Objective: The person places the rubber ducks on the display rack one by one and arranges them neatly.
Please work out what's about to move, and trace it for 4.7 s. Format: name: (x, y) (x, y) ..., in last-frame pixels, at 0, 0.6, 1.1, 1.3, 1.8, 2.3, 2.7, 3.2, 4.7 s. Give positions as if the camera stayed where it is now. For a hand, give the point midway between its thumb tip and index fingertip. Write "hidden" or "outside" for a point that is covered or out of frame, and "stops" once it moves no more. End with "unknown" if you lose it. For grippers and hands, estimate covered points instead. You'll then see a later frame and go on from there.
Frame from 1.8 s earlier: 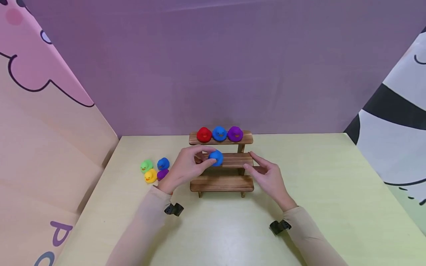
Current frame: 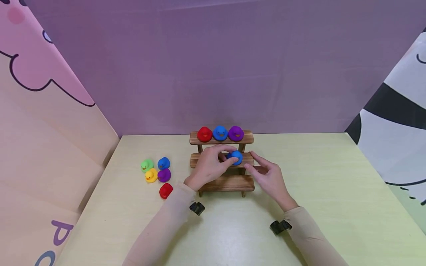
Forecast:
yellow rubber duck: (151, 176) (151, 176) (151, 176) (151, 176) (151, 176) (151, 176) (151, 176) (152, 175) (157, 169)
left hand: (244, 155) (235, 157) (220, 159) (212, 159) (191, 163) (171, 168) (164, 170) (161, 173) (168, 166)

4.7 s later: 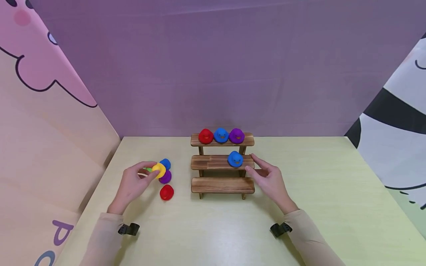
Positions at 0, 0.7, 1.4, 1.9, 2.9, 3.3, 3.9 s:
yellow rubber duck: (158, 170) (178, 163) (204, 159) (213, 158) (220, 159) stops
left hand: (168, 167) (188, 160) (213, 156) (222, 156) (230, 156) (230, 156) (226, 155)

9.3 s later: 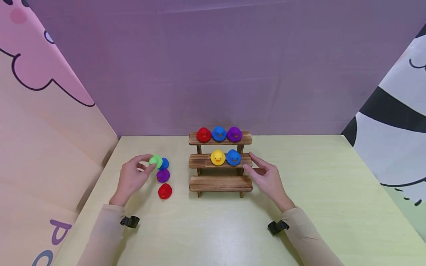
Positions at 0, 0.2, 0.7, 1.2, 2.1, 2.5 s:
green rubber duck: (156, 161) (159, 162) (171, 160) (186, 158) (201, 157) (203, 158)
left hand: (165, 160) (169, 160) (180, 159) (194, 158) (210, 156) (212, 156)

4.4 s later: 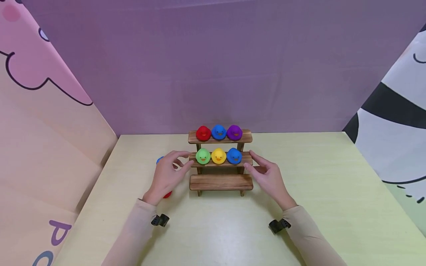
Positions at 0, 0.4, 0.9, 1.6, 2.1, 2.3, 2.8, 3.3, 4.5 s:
red rubber duck: (167, 194) (167, 194) (167, 194) (164, 190) (166, 189) (166, 188) (168, 186) (172, 184) (198, 182)
left hand: (201, 158) (191, 164) (180, 182) (175, 188) (175, 187) (175, 186) (177, 184) (181, 182) (207, 179)

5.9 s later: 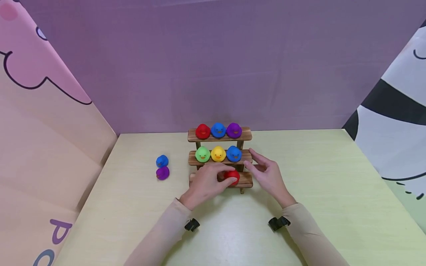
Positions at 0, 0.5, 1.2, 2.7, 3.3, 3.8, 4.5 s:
left hand: (243, 173) (244, 174) (242, 174) (200, 173) (175, 169) (171, 170) (172, 171)

